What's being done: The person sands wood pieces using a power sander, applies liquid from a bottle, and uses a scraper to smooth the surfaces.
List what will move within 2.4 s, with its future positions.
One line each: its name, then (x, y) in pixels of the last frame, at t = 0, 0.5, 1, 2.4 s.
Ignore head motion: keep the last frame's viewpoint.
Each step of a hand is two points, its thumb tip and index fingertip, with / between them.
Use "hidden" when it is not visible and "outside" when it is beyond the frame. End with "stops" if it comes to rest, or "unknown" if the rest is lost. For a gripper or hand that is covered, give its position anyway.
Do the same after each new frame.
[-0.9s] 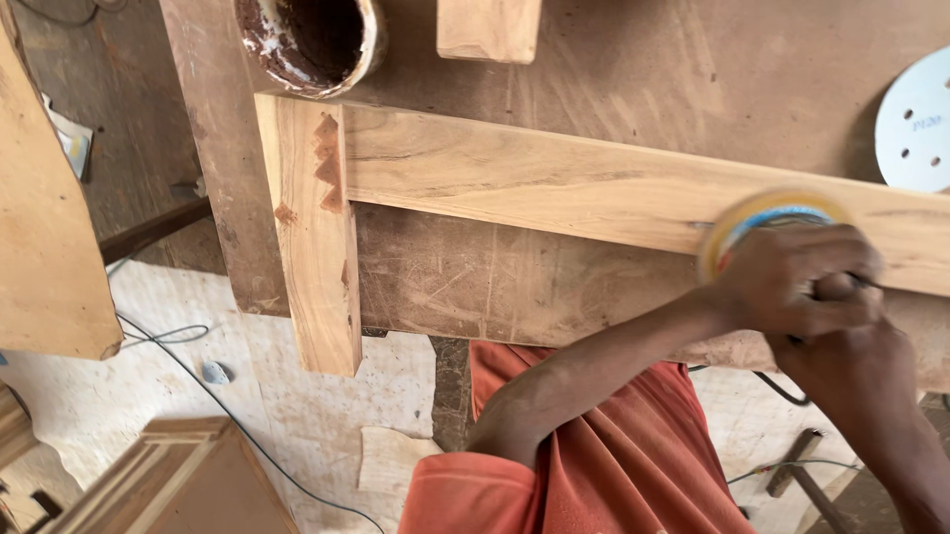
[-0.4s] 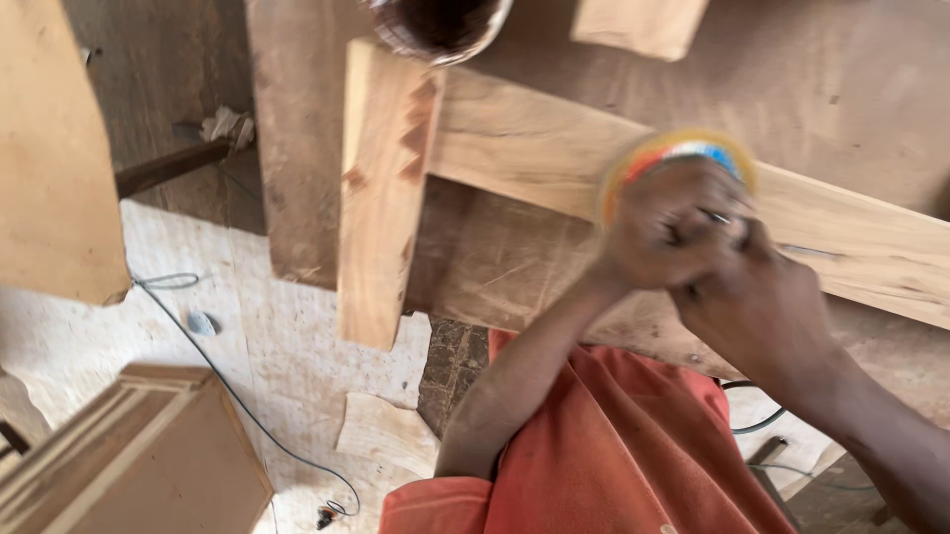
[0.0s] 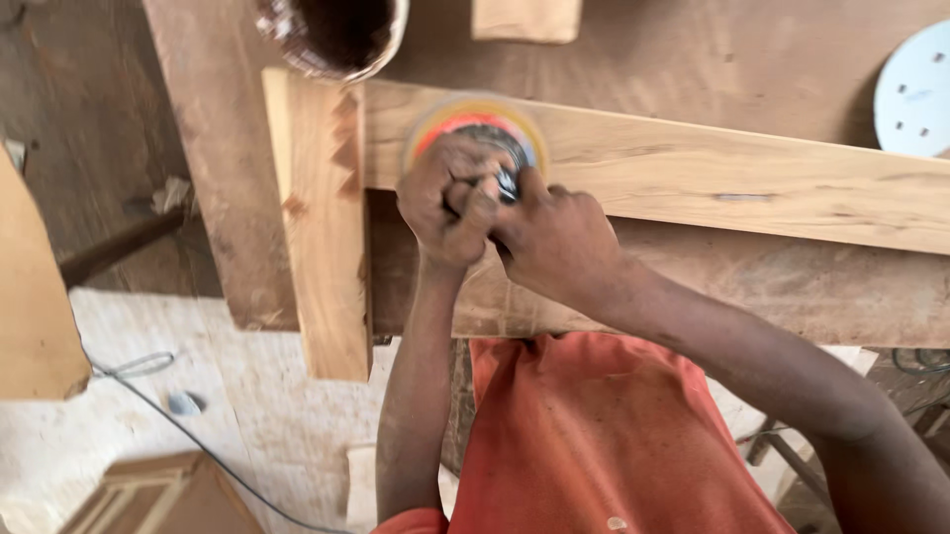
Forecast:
round power sander with yellow pad: (481, 156) (746, 210) (855, 309) (694, 369)
left hand: (491, 167)/(490, 159) (797, 241)/(798, 235) (889, 321)/(901, 248) (582, 368)/(574, 361)
right hand: (507, 230)/(503, 212) (732, 280)/(739, 250) (829, 366)/(889, 323) outside

